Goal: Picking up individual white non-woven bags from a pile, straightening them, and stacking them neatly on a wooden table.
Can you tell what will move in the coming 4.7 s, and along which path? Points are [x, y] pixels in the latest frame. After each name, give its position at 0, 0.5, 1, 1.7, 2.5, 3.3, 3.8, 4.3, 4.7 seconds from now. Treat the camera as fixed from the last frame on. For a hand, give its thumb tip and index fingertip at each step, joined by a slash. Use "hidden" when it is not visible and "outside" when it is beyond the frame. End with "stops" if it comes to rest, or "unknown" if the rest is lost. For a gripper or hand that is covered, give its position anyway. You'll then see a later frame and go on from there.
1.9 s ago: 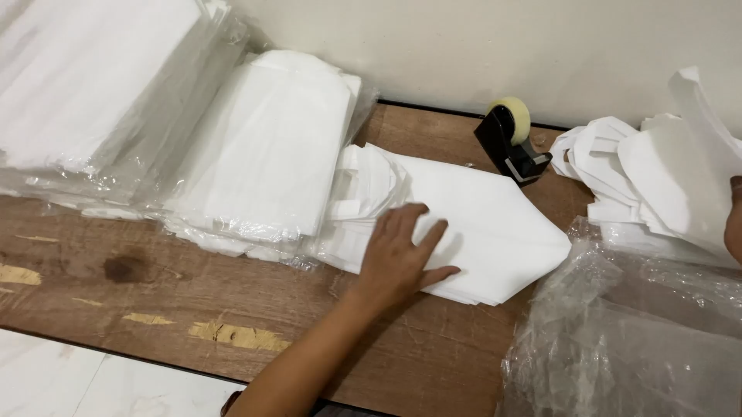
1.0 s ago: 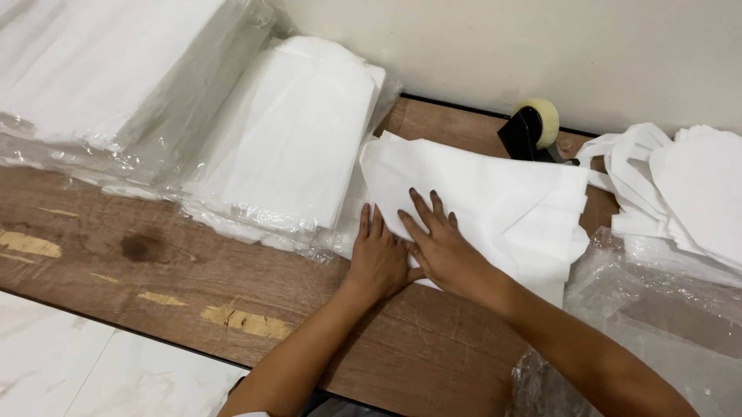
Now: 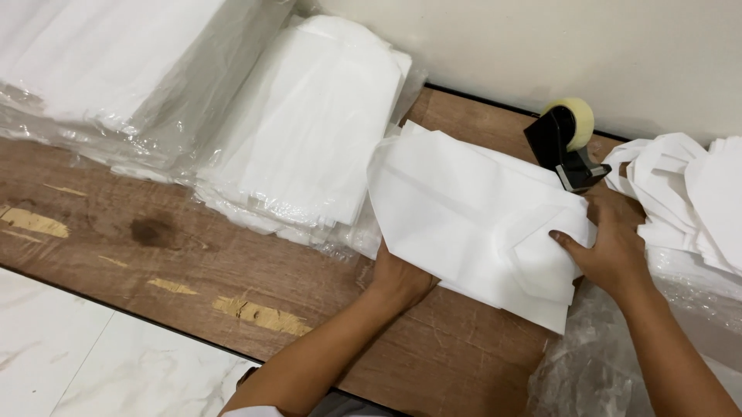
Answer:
left hand: [459, 260]/[441, 210] [469, 257]/[439, 220] [463, 261]/[437, 234] [457, 274]/[435, 236] [440, 270]/[422, 232] [419, 271]/[412, 240] [417, 241]/[404, 223] [419, 240]/[401, 216] [422, 239]/[401, 216]
right hand: [556, 231]/[587, 199] [408, 223]/[397, 189] [401, 225]/[387, 185] [435, 180]/[436, 144] [391, 198]/[381, 170] [375, 193]/[373, 169] [380, 190]/[377, 157] [609, 206]/[606, 183] [716, 268]/outside

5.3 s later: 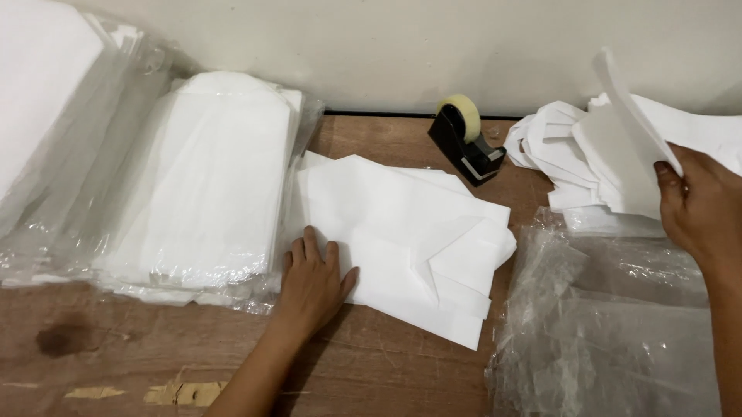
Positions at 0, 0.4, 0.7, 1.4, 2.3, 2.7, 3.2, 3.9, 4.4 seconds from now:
white non-woven bag: [647, 137] [542, 157] [426, 233] [384, 241] [392, 244] [400, 238] [401, 238] [404, 241] [399, 236]
left hand: [356, 269]/[329, 244] [363, 274]/[330, 244] [361, 272]/[330, 245] [326, 276]/[330, 249] [361, 243]/[354, 216] [361, 239]/[347, 214] [363, 240]/[347, 208] [363, 235]/[315, 201] [351, 227]/[325, 201]
right hand: [666, 168]/[665, 142] [581, 182]/[597, 129] [422, 225]/[409, 183] [403, 263]/[393, 225] [411, 268]/[399, 232] [421, 256]/[411, 221] [443, 207]/[453, 182] [379, 194]/[396, 172] [382, 182]/[392, 171]

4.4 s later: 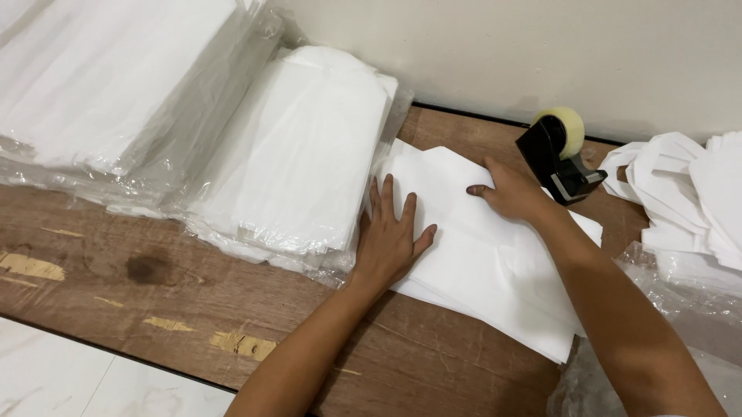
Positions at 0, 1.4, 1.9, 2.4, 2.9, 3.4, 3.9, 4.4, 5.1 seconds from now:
white non-woven bag: [721, 199] [721, 199] outside outside [527, 212] [467, 222] [480, 228] [485, 235] [489, 238]
left hand: [436, 224]/[412, 193] [467, 290]/[453, 228] [467, 290]/[453, 229] [467, 289]/[452, 228] [469, 289]/[448, 233] [460, 278]/[444, 240] [435, 264]/[427, 233] [447, 214]/[425, 180] [440, 217]/[413, 186]
right hand: [470, 185]/[481, 176] [706, 220]/[719, 201] outside outside [473, 228]/[467, 192] [457, 238]/[460, 207] [486, 275]/[488, 235] stops

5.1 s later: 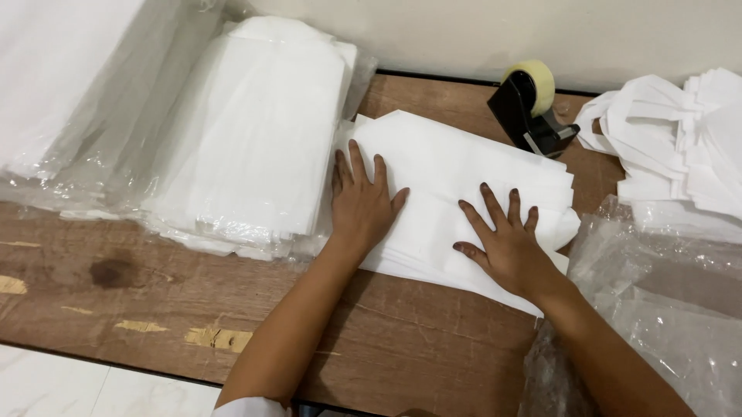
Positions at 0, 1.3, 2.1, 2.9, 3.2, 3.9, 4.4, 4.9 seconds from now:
white non-woven bag: [719, 151] outside outside [503, 186] [496, 196] [459, 205] [442, 202] [478, 188]
left hand: [406, 190]/[377, 160] [450, 228]/[440, 188] [449, 229]/[439, 189] [444, 226]/[429, 183] [424, 254]/[409, 221] [412, 237]/[410, 198] [400, 213]/[404, 194] [515, 306]/[502, 274]
right hand: [458, 244]/[462, 203] outside outside [488, 268]/[480, 216] [481, 268]/[477, 216] [504, 224]/[503, 187] [517, 231]/[520, 188] [528, 210]/[536, 172]

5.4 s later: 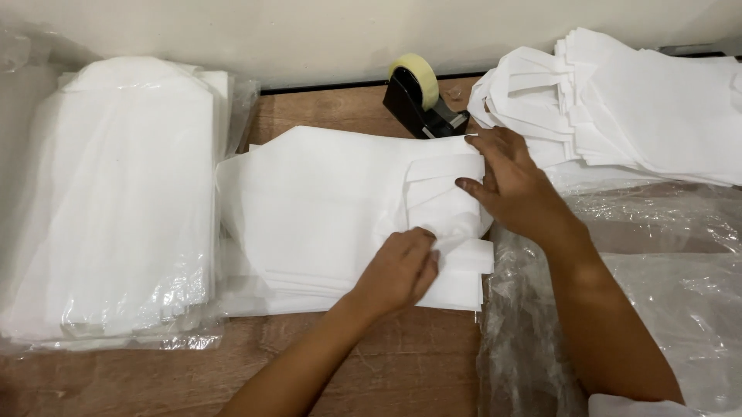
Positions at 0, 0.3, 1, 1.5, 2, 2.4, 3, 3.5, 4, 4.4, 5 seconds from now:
white non-woven bag: [357, 211] [347, 205] [354, 205] [352, 205] [352, 203] [347, 203] [344, 197] stops
left hand: [434, 258]/[436, 253] [381, 216]/[372, 240] [400, 225]/[390, 241] [428, 260]/[421, 252] [418, 243]/[408, 250] [396, 236]/[398, 232] [395, 216]/[387, 188] [396, 219]/[398, 193] [411, 233]/[413, 224] [412, 236]/[411, 226] [388, 214]/[395, 198]
right hand: [465, 185]/[467, 144] [487, 287]/[489, 277] [470, 273]/[471, 275] [462, 245]/[445, 245] [466, 220]/[450, 213] [451, 258]/[428, 240] [473, 307]/[458, 278] [468, 274]/[481, 281] [448, 241]/[439, 237] [437, 220]/[444, 220] [472, 291]/[458, 275]

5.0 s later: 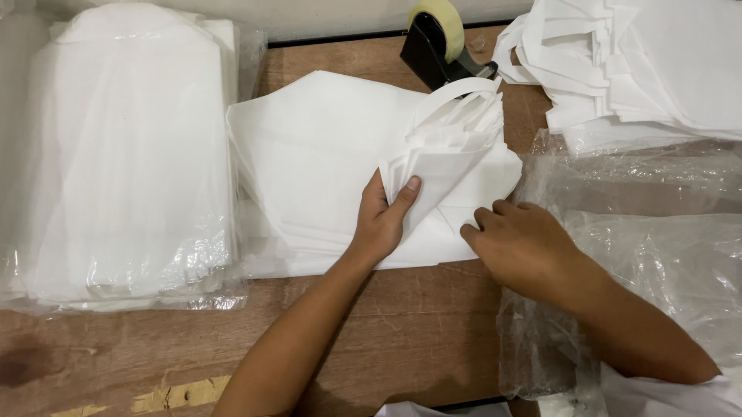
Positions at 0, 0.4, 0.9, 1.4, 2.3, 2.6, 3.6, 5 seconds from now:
white non-woven bag: [362, 156] [363, 157] [374, 173] [374, 173] [374, 173] [374, 173] hidden hidden
white non-woven bag: [690, 67] [690, 67] [690, 67] [690, 67] [690, 67] [736, 108] outside [331, 166]
left hand: [414, 174]/[419, 157] [460, 235]/[437, 193] [460, 255]/[462, 192] [468, 270]/[465, 198] [472, 271]/[466, 202] [471, 271]/[464, 204] [467, 270]/[463, 208] [464, 235]/[461, 232]
right hand: [495, 253]/[481, 238] [472, 189]/[466, 190] [641, 78]/[642, 75] [653, 88]/[680, 64] [599, 138]/[621, 71] [664, 86]/[663, 64] [394, 153]/[367, 93] [498, 174]/[523, 134]

